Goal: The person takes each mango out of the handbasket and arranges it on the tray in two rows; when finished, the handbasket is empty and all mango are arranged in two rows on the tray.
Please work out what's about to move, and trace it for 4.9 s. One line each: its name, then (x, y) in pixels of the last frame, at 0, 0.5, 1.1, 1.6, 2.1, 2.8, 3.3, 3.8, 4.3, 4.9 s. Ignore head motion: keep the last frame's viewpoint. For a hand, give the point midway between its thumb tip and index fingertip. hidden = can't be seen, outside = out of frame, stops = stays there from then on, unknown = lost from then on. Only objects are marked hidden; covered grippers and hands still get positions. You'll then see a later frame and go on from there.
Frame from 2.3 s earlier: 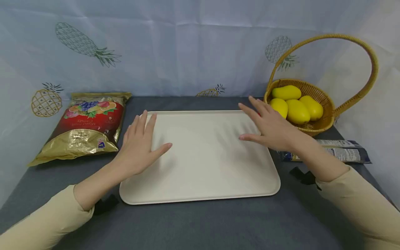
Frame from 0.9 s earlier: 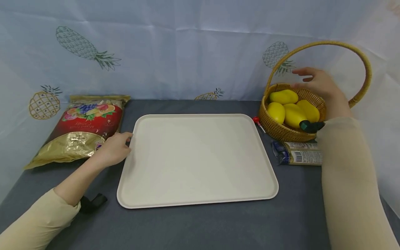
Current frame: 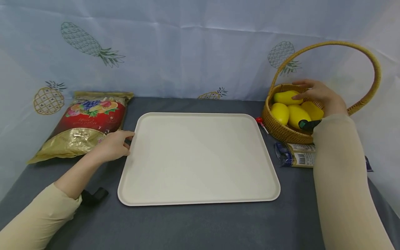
yellow mango: (288, 97) (288, 97) (288, 97) (287, 97) (296, 91) (299, 88) (293, 85) (269, 86) (239, 98) (210, 114)
left hand: (131, 145) (131, 144) (131, 144) (130, 145) (123, 156) (125, 169) (125, 164) stops
right hand: (295, 86) (292, 91) (292, 93) (290, 94) (300, 89) (304, 77) (296, 78) (271, 79) (237, 91) (207, 108)

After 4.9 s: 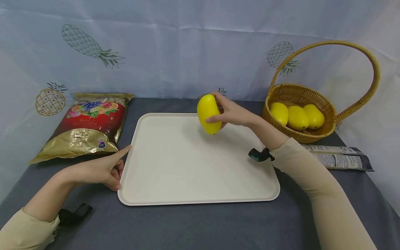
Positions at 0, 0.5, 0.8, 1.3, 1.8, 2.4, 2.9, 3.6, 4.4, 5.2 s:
yellow mango: (209, 114) (190, 121) (184, 123) (179, 123) (175, 128) stops
right hand: (206, 108) (186, 115) (180, 116) (176, 112) (172, 117) (172, 116) (173, 115) (179, 113) (196, 98) (236, 69)

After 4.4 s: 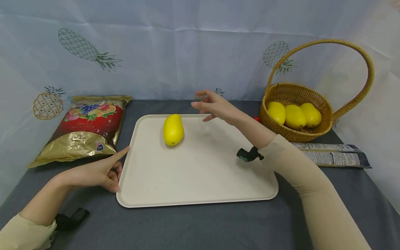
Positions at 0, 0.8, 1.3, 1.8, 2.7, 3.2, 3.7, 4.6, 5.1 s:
right hand: (193, 98) (232, 69) (270, 55) (299, 58) (315, 75) unknown

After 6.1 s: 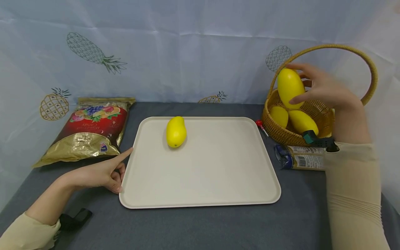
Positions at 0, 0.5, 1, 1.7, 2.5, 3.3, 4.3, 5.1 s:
yellow mango: (291, 88) (262, 93) (232, 105) (213, 116) (203, 130) (202, 130) stops
right hand: (290, 81) (259, 88) (228, 101) (208, 111) (197, 123) (195, 122) (197, 120) (225, 99)

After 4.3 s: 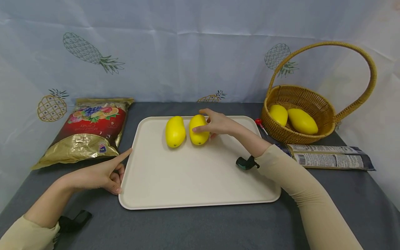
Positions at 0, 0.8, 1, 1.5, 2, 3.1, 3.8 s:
right hand: (196, 120) (224, 98) (233, 93) (261, 80) (281, 76) (300, 92) (298, 107)

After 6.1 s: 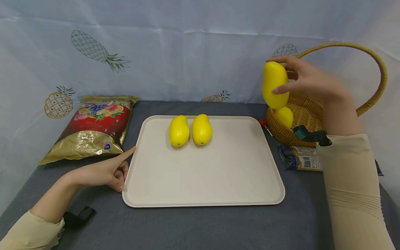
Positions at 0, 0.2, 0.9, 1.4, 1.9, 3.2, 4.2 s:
yellow mango: (276, 85) (263, 87) (230, 100) (211, 116) (198, 133) (181, 169) (174, 175)
right hand: (273, 75) (261, 76) (225, 91) (206, 107) (192, 124) (173, 160) (169, 163)

